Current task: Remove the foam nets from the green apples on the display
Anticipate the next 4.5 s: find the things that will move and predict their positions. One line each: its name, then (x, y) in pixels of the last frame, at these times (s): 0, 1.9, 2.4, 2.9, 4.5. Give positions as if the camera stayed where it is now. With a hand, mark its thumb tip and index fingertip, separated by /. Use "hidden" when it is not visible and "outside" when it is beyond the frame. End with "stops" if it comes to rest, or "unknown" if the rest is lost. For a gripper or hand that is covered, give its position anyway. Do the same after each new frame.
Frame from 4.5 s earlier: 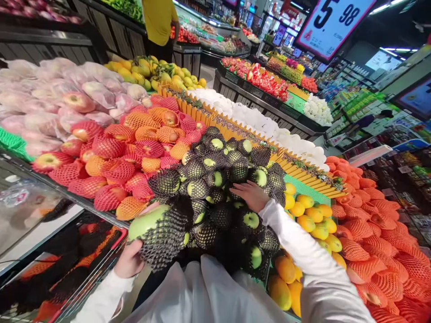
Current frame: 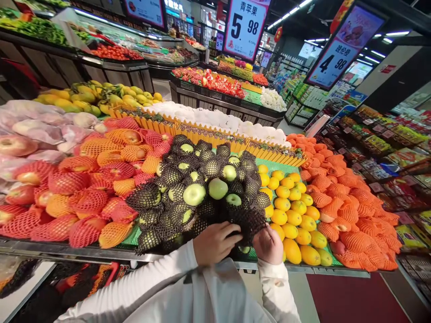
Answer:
green apple: (218, 188) (220, 219) (220, 220) (217, 220) (215, 214)
black foam net: (247, 223) (227, 241) (218, 227) (227, 236) (208, 217)
left hand: (233, 242)/(243, 236) (217, 234)/(231, 213) (203, 218)/(220, 221) (216, 232)/(221, 205) (210, 235)/(213, 194)
right hand: (264, 226)/(252, 229) (233, 205)/(235, 208) (241, 205)/(228, 200) unknown

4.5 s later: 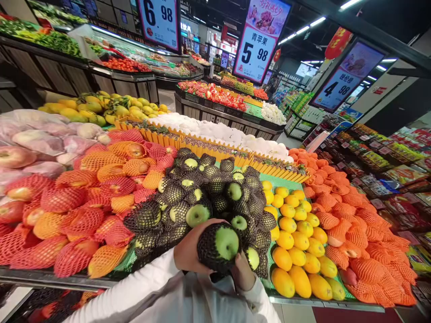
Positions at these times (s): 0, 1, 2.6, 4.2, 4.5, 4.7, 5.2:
green apple: (222, 244) (218, 157) hidden hidden hidden hidden hidden
black foam net: (214, 249) (219, 157) hidden hidden hidden hidden hidden
left hand: (217, 270)/(220, 221) (226, 159)/(211, 152) unknown

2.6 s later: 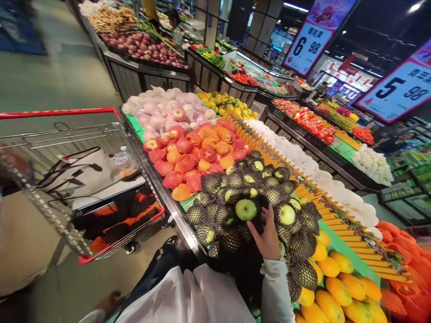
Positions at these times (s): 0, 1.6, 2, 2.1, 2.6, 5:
right hand: (251, 223)/(271, 205) (189, 206)/(213, 196) (189, 212)/(211, 204) (188, 209)/(210, 204) (186, 209)/(201, 200) unknown

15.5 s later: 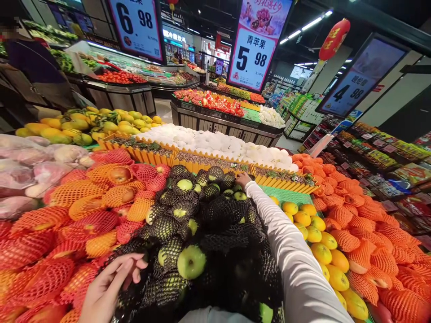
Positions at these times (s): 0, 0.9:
left hand: (136, 260)/(143, 257) outside

